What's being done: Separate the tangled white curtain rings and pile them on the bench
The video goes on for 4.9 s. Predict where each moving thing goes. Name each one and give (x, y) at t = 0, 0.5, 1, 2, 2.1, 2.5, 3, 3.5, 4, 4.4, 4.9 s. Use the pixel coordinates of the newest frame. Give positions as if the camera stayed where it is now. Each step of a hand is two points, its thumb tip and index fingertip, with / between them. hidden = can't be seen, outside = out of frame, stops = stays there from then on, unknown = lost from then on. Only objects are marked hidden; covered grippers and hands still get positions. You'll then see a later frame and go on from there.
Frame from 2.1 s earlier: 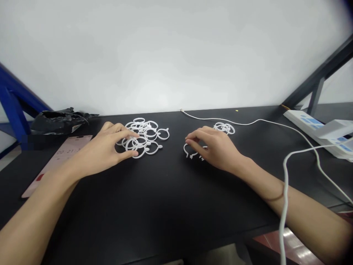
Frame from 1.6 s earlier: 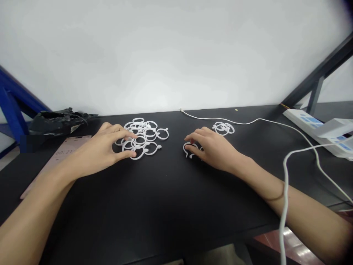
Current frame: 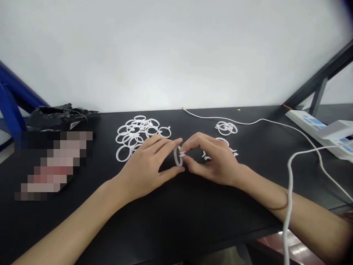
white curtain ring: hidden hidden hidden (207, 153) (206, 153) (204, 158) (176, 158) stops
white curtain ring: hidden hidden hidden hidden hidden hidden (201, 143) (188, 147) (181, 150) (173, 144) (166, 141)
white curtain ring: hidden hidden hidden hidden hidden hidden (208, 157) (195, 158) (189, 156) (187, 151) (193, 147)
left hand: (182, 165)/(182, 142) (182, 166)/(178, 146) (183, 166)/(180, 148) (125, 147)/(123, 135) (126, 146)/(124, 135) (125, 144)/(122, 132) (152, 140)/(151, 139) (174, 154)/(186, 148) (174, 153)/(173, 158) (174, 152)/(170, 154) (170, 148)/(166, 149)
right hand: (184, 157)/(184, 154) (182, 158)/(178, 157) (185, 157)/(181, 161) (213, 140)/(207, 134) (212, 141)/(206, 137) (213, 138)/(207, 140) (203, 138)/(203, 139) (193, 141)/(189, 140) (192, 151)/(183, 144) (190, 149)/(182, 145) (193, 142)/(187, 140)

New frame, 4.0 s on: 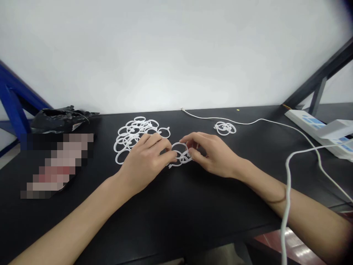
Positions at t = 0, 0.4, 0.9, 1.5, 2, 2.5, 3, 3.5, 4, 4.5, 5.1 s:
white curtain ring: (176, 158) (176, 158) (176, 158) (176, 158) (176, 158) (176, 158) (176, 158) (176, 158) (176, 158) (177, 158) (175, 150)
white curtain ring: (179, 149) (171, 144) (164, 141) (177, 150) (175, 156) (176, 157) (176, 155) (128, 119) (118, 128) (119, 131) hidden
white curtain ring: (186, 155) (184, 150) (191, 146) (195, 152) stops
left hand: (172, 153)/(171, 157) (172, 151)/(169, 154) (168, 148)/(164, 148) (183, 160)/(177, 154) (184, 163)/(180, 147) (187, 167)/(179, 149) (185, 167)/(179, 145) (132, 119)/(130, 116) (121, 125)/(118, 124) (117, 124)/(117, 124) (143, 126)/(143, 120)
right hand: (190, 150)/(181, 143) (187, 149)/(180, 145) (191, 142)/(185, 140) (186, 151)/(181, 152) (184, 151)/(181, 152) (183, 153)/(187, 155) (181, 155)/(184, 150) (184, 146)/(185, 146) (184, 150)/(183, 150) (182, 156)/(181, 152) (181, 158)/(179, 157)

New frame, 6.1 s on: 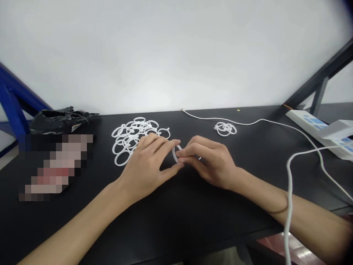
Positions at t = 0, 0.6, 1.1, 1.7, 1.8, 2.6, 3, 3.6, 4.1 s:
white curtain ring: (177, 154) (122, 127) (116, 133) hidden hidden hidden hidden hidden hidden
white curtain ring: (194, 153) (194, 153) (194, 153) (194, 153) (194, 153) (192, 153) (185, 151) (175, 153) (174, 158)
left hand: (180, 161)/(180, 145) (127, 132)/(122, 123) (119, 138)/(113, 132) (123, 128)/(115, 124) (124, 129)/(115, 124) (129, 130)/(117, 123) (132, 130)/(120, 123) (177, 163)/(176, 138) (178, 164)/(175, 148)
right hand: (183, 157)/(179, 159) (192, 138)/(190, 131) (189, 142)/(188, 139) (189, 143)/(188, 140) (189, 143)/(189, 139) (201, 153)/(195, 148) (194, 150)/(194, 149) (187, 154)/(187, 153) (183, 157)/(179, 152)

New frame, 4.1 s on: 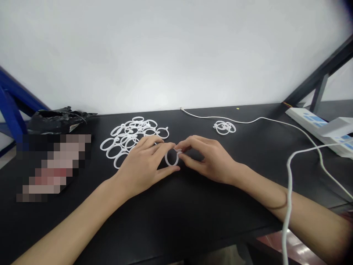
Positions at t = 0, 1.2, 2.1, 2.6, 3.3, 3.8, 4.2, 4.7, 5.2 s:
white curtain ring: hidden (202, 144) (192, 142) (186, 147) (173, 148) (169, 149) (170, 152) (169, 151) hidden
left hand: (177, 163)/(173, 147) (155, 142)/(149, 133) (159, 142)/(159, 127) (162, 145)/(165, 130) (172, 154)/(174, 138) (172, 156)/(166, 143) (174, 159)/(175, 143) (172, 158)/(173, 142) (154, 151)/(155, 135)
right hand: (181, 156)/(177, 151) (193, 147)/(195, 143) (188, 147)/(190, 136) (186, 154)/(184, 141) (182, 154)/(178, 148) (180, 150)/(179, 146) (182, 151)/(180, 152) (180, 155)/(177, 150) (215, 129)/(217, 124)

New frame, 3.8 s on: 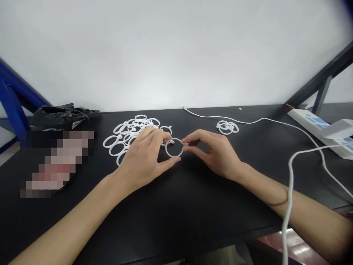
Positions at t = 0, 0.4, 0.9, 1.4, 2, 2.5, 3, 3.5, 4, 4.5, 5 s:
white curtain ring: hidden hidden hidden (222, 128) (191, 142) (183, 154) (180, 155) (180, 154) hidden hidden hidden
left hand: (177, 155)/(171, 142) (179, 157)/(180, 141) (176, 156)/(178, 141) (159, 149)/(159, 133) (157, 152)/(165, 134) (191, 167)/(186, 140) (190, 162)/(187, 144) (188, 162)/(189, 148) (161, 159)/(153, 141) (160, 162)/(156, 141) (155, 156)/(158, 142)
right hand: (185, 149)/(184, 145) (188, 150)/(186, 151) (185, 153)/(183, 148) (218, 129)/(220, 124) (195, 139)/(196, 137) (189, 154)/(193, 152) (189, 152)/(191, 150) (187, 156)/(193, 158) (211, 128)/(215, 123) (213, 130)/(217, 125) (215, 129)/(221, 124)

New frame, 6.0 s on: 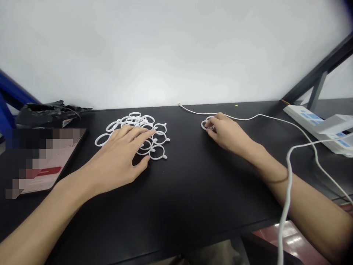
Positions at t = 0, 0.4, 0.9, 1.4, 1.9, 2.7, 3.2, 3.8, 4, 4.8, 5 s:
white curtain ring: (207, 125) (190, 135) (178, 140) (171, 144) (156, 138) (154, 145) (149, 148) (152, 150) (152, 152) hidden hidden
white curtain ring: (211, 121) (193, 127) (179, 135) (179, 135) (176, 143) (183, 134) (183, 134) (183, 134) (183, 134) (187, 136) (188, 136)
left hand: (149, 156)/(155, 133) (153, 155)/(159, 134) (161, 152)/(166, 139) (159, 143)/(174, 131) (162, 143)/(166, 142) (178, 156)/(169, 155) (179, 160)/(175, 139) (180, 162)/(176, 143) (182, 164)/(178, 146) (136, 151)/(129, 142) (132, 150)/(128, 140)
right hand: (209, 129)/(206, 128) (195, 141)/(194, 140) (188, 146)/(187, 146) (181, 150)/(181, 154) (185, 150)/(183, 152) (180, 146)/(180, 143) (178, 150)/(176, 145) (176, 156)/(181, 152) (177, 153)/(184, 154) (190, 133)/(190, 128) (190, 135)/(190, 129)

